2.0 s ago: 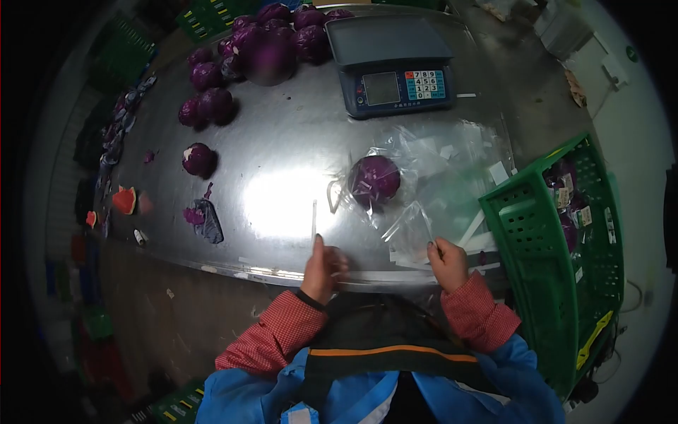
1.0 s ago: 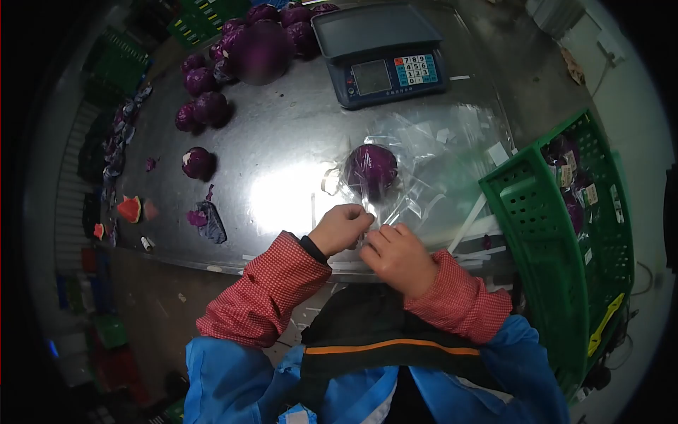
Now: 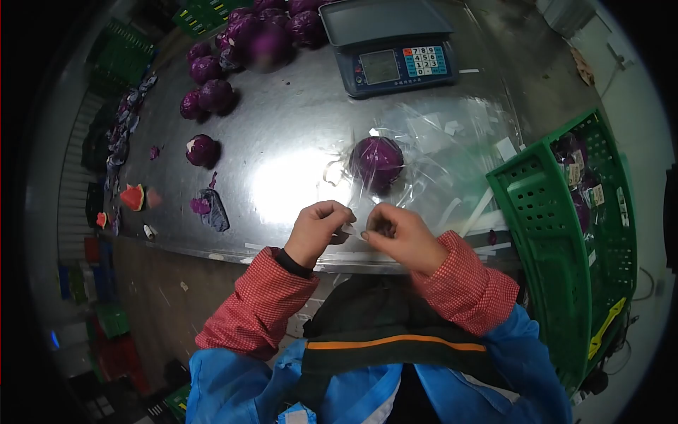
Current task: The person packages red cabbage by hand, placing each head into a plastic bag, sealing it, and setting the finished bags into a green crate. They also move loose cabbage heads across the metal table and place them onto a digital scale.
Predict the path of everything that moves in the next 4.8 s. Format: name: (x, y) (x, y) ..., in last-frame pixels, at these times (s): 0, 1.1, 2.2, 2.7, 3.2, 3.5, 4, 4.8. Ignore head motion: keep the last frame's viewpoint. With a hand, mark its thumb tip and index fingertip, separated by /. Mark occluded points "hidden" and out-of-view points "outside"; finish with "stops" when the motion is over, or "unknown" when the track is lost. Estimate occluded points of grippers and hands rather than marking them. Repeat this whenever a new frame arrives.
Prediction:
red cabbage head: (376, 161) (379, 164) (382, 163) (374, 146) (370, 179) (468, 148) (573, 235) (578, 207)
clear plastic bag: (376, 180) (381, 184) (385, 176) (374, 146) (370, 179) (468, 148) (574, 234) (578, 207)
left hand: (347, 212)/(351, 216) (362, 221)/(365, 229) (365, 226)/(369, 199) (305, 135)/(310, 139) (349, 174)/(345, 176) (420, 136)/(426, 134) (586, 218)/(567, 210) (495, 158)/(488, 151)
right hand: (367, 239)/(373, 231) (375, 245)/(381, 234) (428, 214)/(425, 191) (448, 129)/(441, 135) (404, 171)/(407, 167) (524, 186)/(520, 161) (584, 245)/(570, 263) (523, 231)/(543, 199)

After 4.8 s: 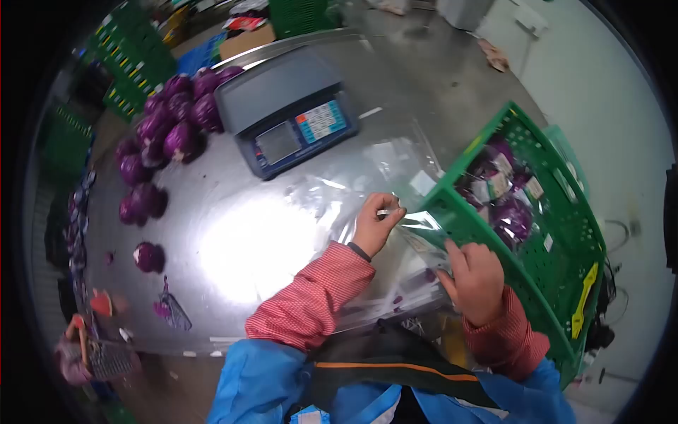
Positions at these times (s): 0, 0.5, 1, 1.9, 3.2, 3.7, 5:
red cabbage head: (147, 199) (147, 199) (147, 199) (336, 206) (375, 271) (354, 251) (283, 284)
clear plastic bag: (413, 235) (305, 216) (305, 216) (300, 232) (317, 219) (313, 219) (309, 287)
left hand: (402, 211)/(395, 206) (232, 205)/(223, 192) (132, 204)/(123, 207) (270, 248)/(254, 219) (336, 238)/(330, 234) (310, 239)/(313, 240) (255, 337)/(270, 341)
right hand: (444, 279)/(456, 245) (295, 316)/(296, 308) (186, 234)/(191, 225) (364, 177)/(335, 180) (398, 240)/(370, 246) (372, 223)/(352, 231) (361, 326)/(366, 330)

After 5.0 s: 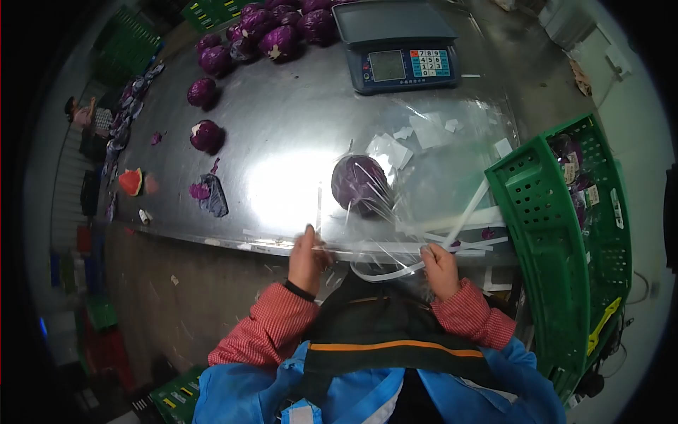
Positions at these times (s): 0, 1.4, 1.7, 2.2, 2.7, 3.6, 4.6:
red cabbage head: (359, 182) (337, 197) (337, 196) (340, 195) (333, 184) stops
clear plastic bag: (371, 207) (343, 229) (342, 229) (352, 225) (337, 203) (321, 178) (335, 175)
white adhesive backing strip: (386, 276) (350, 293) (338, 293) (516, 356) hidden hidden hidden
left hand: (309, 227)/(322, 238) (335, 265)/(338, 280) (335, 265)/(338, 281) (313, 267)/(321, 277) (330, 256)/(316, 247) (267, 207)/(268, 209) (309, 180)/(307, 179)
right hand: (422, 251)/(423, 260) (357, 289)/(362, 281) (344, 295)/(347, 286) (493, 337)/(503, 327) (386, 227)/(370, 220) (384, 156)/(381, 154) (361, 168)/(363, 171)

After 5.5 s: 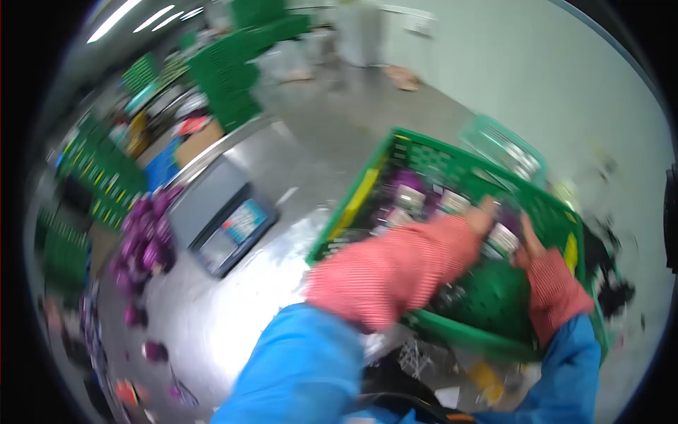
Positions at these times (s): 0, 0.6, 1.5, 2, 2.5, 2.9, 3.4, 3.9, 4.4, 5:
red cabbage head: (502, 228) (440, 211) hidden hidden hidden hidden hidden (483, 237) stops
clear plastic bag: (502, 228) (446, 208) hidden hidden hidden hidden hidden (483, 237) stops
red cabbage head: (132, 315) (132, 315) (133, 314) (144, 284) (182, 221) (179, 231) (278, 305) (349, 357) (312, 344) (260, 342)
clear plastic bag: hidden hidden hidden hidden hidden hidden (251, 321) (267, 315) (267, 311) (249, 329)
left hand: (489, 213)/(481, 224) (339, 304)/(347, 294) (119, 312)/(123, 315) (130, 287)/(131, 281) (159, 223)/(163, 218) (156, 221)/(160, 216) (260, 350)/(248, 328) (298, 325)/(288, 319) (286, 327)/(288, 329) (231, 339)/(235, 341)
right hand: (521, 212)/(497, 219) (460, 209)/(467, 202) (161, 311)/(165, 305) (139, 288)/(152, 277) (180, 206)/(196, 193) (167, 211)/(184, 215) (280, 285)/(270, 288) (366, 342)/(344, 340) (318, 326)/(309, 329) (278, 328)/(290, 328)

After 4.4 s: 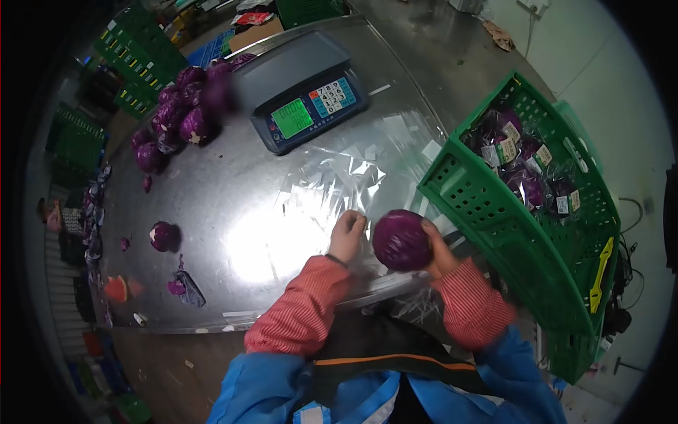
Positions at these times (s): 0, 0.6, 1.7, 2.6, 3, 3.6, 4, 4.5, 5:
red cabbage head: (403, 241) (342, 227) (339, 268) (334, 274) (334, 274) (334, 274) (335, 277) (300, 223) (299, 203)
clear plastic bag: (344, 196) (329, 209) (337, 270) (333, 278) (333, 282) (344, 275) (336, 269) (299, 225) (300, 203)
white adhesive backing strip: hidden hidden (358, 313) (362, 321) (324, 338) hidden hidden hidden hidden
left hand: (363, 219)/(363, 222) (301, 218)/(304, 221) (295, 291)/(301, 299) (308, 308)/(316, 317) (313, 312)/(318, 322) (298, 314)/(304, 317) (318, 318)/(314, 314) (233, 234)/(237, 235) (246, 212)/(251, 218)
right hand: (424, 219)/(400, 224) (370, 213)/(381, 217) (399, 270)/(396, 275) (393, 269)/(401, 261) (329, 338)/(331, 331) (500, 306)/(497, 294) (392, 287)/(389, 282) (361, 192)/(355, 197) (361, 176)/(357, 181)

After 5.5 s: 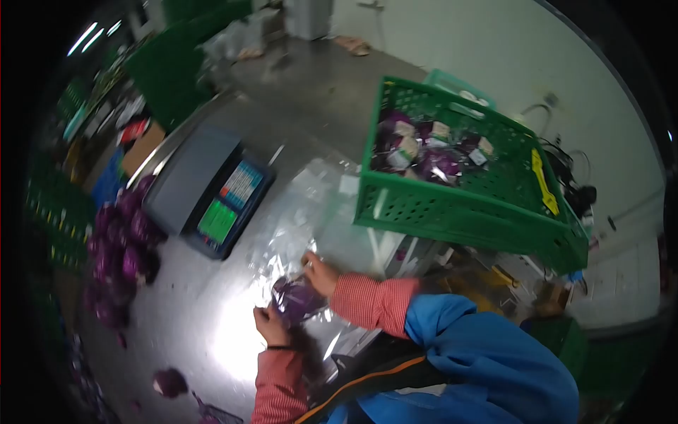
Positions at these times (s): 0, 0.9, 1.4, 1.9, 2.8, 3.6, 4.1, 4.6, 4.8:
red cabbage head: (297, 299) (483, 174) (492, 182) hidden hidden hidden hidden hidden hidden
clear plastic bag: (297, 299) (484, 175) (493, 177) hidden hidden hidden hidden hidden hidden
left hand: (270, 304)/(271, 312) (480, 159)/(470, 169) (395, 283)/(376, 265) (328, 322)/(301, 310) outside outside unknown
right hand: (305, 270)/(304, 263) (488, 160)/(485, 177) (495, 148)/(490, 135) (377, 317)/(371, 301) outside outside unknown

